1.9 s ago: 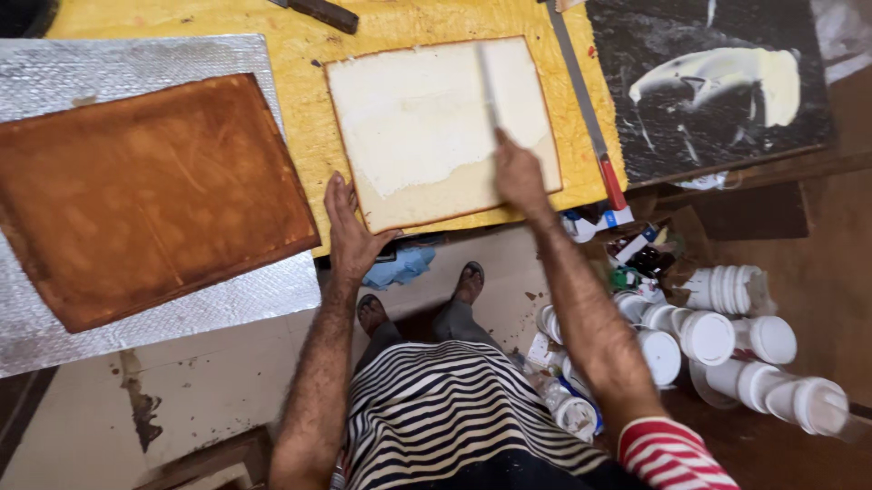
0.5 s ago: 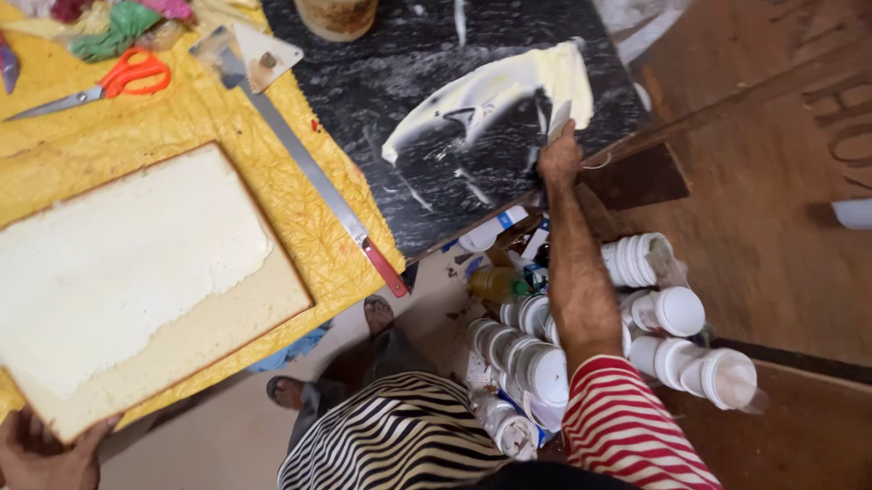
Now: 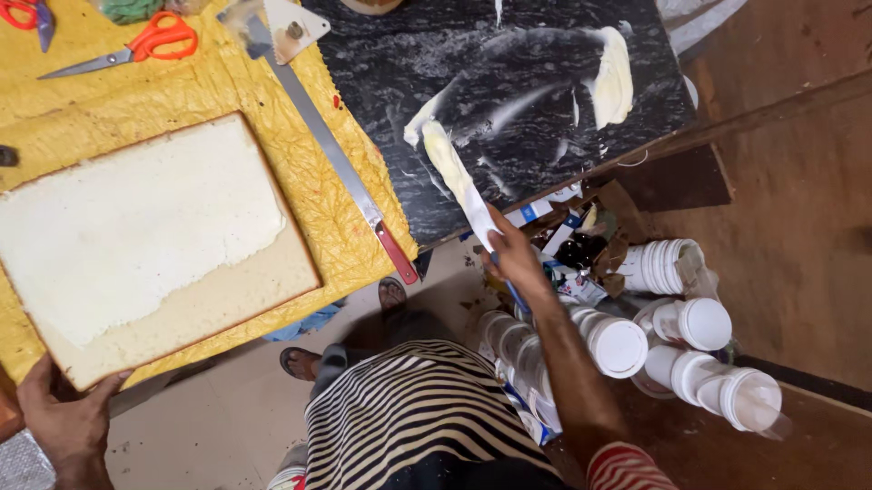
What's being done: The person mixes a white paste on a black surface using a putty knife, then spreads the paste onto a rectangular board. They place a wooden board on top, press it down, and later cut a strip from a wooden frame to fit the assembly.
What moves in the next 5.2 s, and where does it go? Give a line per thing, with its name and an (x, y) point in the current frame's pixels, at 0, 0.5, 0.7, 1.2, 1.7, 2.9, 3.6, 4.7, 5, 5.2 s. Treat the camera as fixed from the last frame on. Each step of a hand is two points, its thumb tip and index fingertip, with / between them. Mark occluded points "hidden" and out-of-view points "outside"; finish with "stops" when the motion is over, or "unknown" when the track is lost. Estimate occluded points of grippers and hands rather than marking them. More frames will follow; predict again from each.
blue-handled palette knife: (474, 208) (487, 157) (593, 120) (527, 242) (339, 257) (257, 263) (201, 283) (226, 337) (320, 249) (348, 253)
left hand: (121, 371)/(73, 356) (120, 365)/(71, 343) (123, 361)/(81, 346) (118, 351)/(71, 332) (150, 322)/(103, 288) (170, 309)/(128, 285) (199, 309)/(114, 275) (157, 377)/(88, 359) (143, 369)/(88, 352) (139, 363)/(52, 309)
right hand: (490, 234)/(488, 209) (495, 207)/(491, 174) (593, 172)/(609, 139) (532, 285)/(541, 257) (361, 317)/(361, 288) (293, 318)/(284, 290) (242, 327)/(233, 297) (281, 359)/(272, 333) (364, 305)/(355, 274) (374, 297)/(365, 274)

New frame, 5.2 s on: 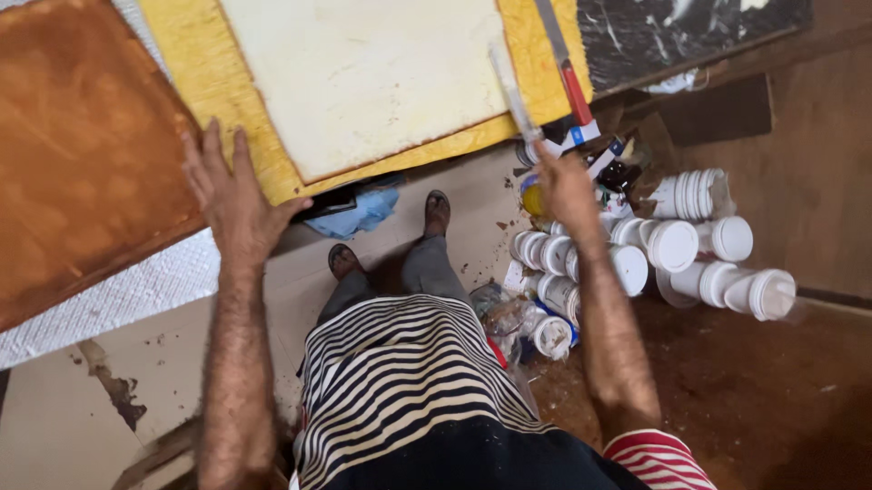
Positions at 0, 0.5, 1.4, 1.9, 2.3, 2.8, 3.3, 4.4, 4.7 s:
blue-handled palette knife: (519, 112) (526, 79) (400, 105) (419, 207) (576, 6) outside (444, 12) (432, 46) (528, 37)
left hand: (312, 207)/(241, 137) (308, 209)/(240, 133) (307, 218)/(233, 121) (312, 209)/(235, 113) (302, 210)/(226, 114) (301, 211)/(225, 115) (300, 208)/(228, 113) (310, 200)/(242, 103) (312, 199)/(244, 102)
right hand: (540, 161)/(534, 136) (535, 143)/(538, 114) (446, 166)/(434, 141) (487, 234)/(462, 213) (575, 68)/(578, 36) (551, 40)/(554, 16) (470, 77)/(468, 52) (468, 117)/(454, 86) (525, 97)/(530, 68)

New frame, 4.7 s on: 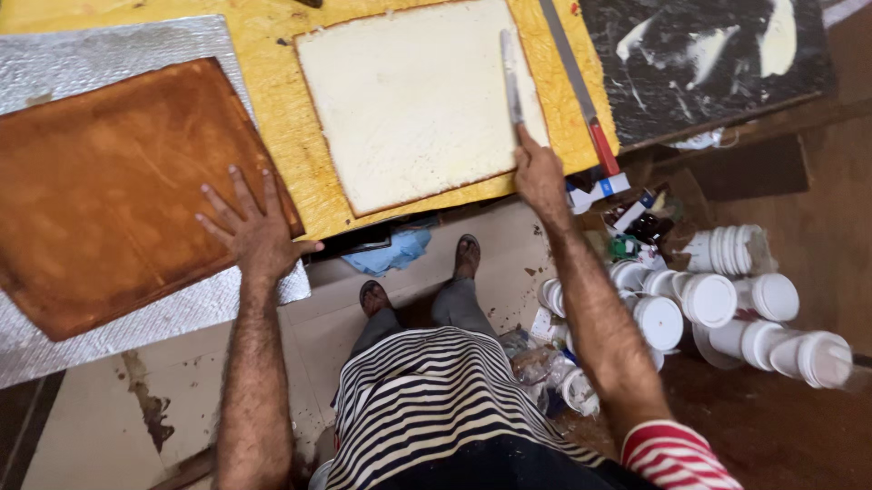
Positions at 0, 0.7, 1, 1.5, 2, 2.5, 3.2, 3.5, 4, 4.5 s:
blue-handled palette knife: (514, 95) (496, 119) (457, 138) (508, 150) (486, 190) (560, 167) (488, 180) (487, 140) (392, 258) (736, 89)
left hand: (326, 251)/(265, 171) (326, 247)/(261, 170) (325, 251)/(259, 171) (321, 256)/(255, 179) (323, 251)/(258, 172) (315, 255)/(244, 178) (310, 255)/(237, 179) (311, 255)/(239, 180) (307, 254)/(236, 179) (312, 250)/(248, 178)
right hand: (516, 147)/(519, 121) (520, 182)/(520, 172) (481, 191)/(479, 190) (536, 221)/(535, 207) (517, 258)/(509, 231) (562, 226)/(565, 202) (512, 245)/(505, 219) (520, 209)/(518, 211) (443, 301)/(426, 274) (699, 156)/(722, 125)

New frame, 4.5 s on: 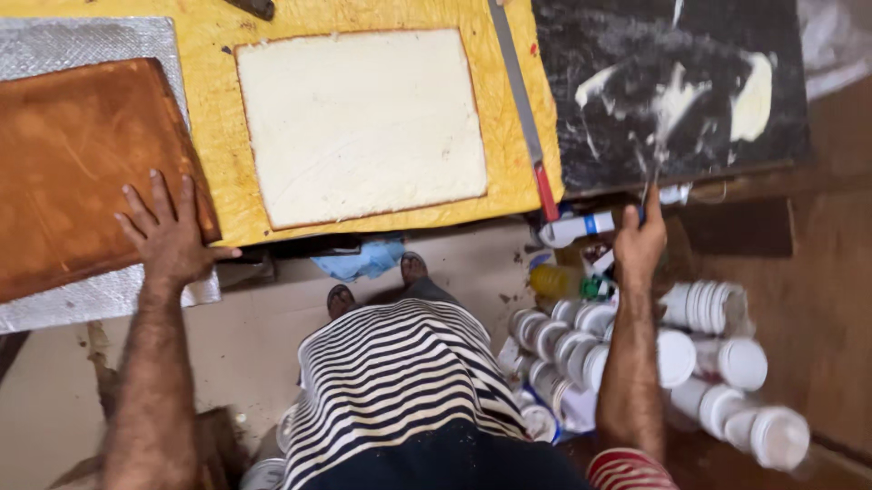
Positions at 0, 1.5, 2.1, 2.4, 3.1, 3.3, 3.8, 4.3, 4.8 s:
blue-handled palette knife: (658, 152) (484, 104) (486, 115) (494, 102) (611, 183) (606, 203) (509, 265) stops
brown-topped rectangular cake sheet: (71, 174) (71, 174) (71, 174) (71, 174) (71, 174) (71, 174) (71, 174) (163, 309) (172, 344)
left hand: (243, 252)/(182, 173) (241, 269)/(171, 197) (250, 267)/(179, 198) (248, 259)/(176, 191) (223, 296)/(148, 237) (229, 322)/(157, 272) (101, 365)/(42, 358) outside (15, 402)/(40, 368)
right hand: (630, 207)/(654, 180) (497, 181)/(497, 149) (505, 177)/(499, 146) (521, 164)/(515, 134) (601, 236)/(614, 209) (601, 232)/(613, 210) (259, 355)/(250, 321) (143, 343)/(174, 324) (161, 367)/(173, 312)

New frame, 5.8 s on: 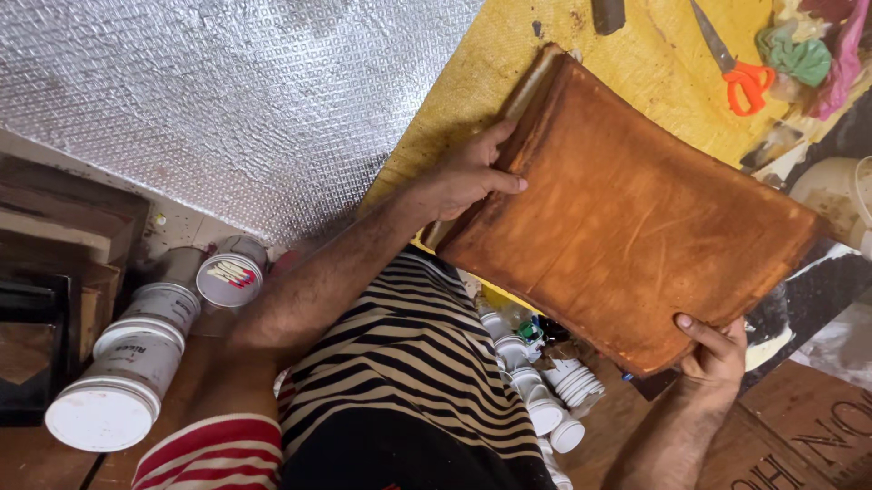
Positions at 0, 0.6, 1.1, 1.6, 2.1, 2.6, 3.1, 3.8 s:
brown-topped rectangular cake sheet: (624, 215) (621, 213) (613, 182) (609, 166) (595, 149) (571, 178) (563, 150) (550, 123)
left hand: (522, 185)/(512, 127) (536, 183)/(523, 126) (512, 226)/(502, 180) (483, 196)/(472, 144) (493, 174)/(473, 89) (566, 78)/outside (574, 106)/(572, 18) (650, 173)/(664, 109)
right hand: (682, 320)/(709, 276) (681, 306)/(712, 259) (643, 284)/(660, 276) (622, 291)/(668, 276) (557, 161)/(618, 134) (579, 137)/(655, 125) (632, 132)/(633, 90) (587, 245)/(614, 220)

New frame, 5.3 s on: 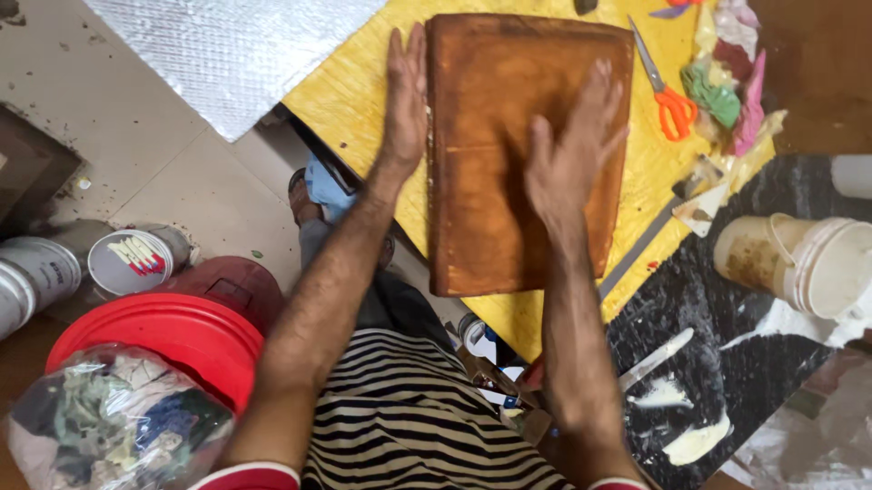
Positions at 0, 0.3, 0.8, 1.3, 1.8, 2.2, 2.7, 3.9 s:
blue-handled palette knife: (640, 370) (640, 370) (640, 370) (640, 370) (786, 277) (818, 265) (843, 300) (739, 262)
brown-topped rectangular cake sheet: (525, 152) (537, 128) (515, 92) (497, 96) (499, 59) stops
left hand: (398, 68)/(396, 29) (429, 104)/(407, 61) (463, 220)/(420, 173) (639, 73)/outside (716, 106)/(704, 23) (692, 165)/(675, 93) (704, 198)/(697, 128) outside
right hand: (533, 115)/(597, 71) (452, 62)/(500, 8) (508, 10)/outside (657, 129)/(681, 91) (709, 314)/(736, 316) (752, 317)/(762, 304) (774, 334)/(790, 325) (656, 238)/(658, 226)

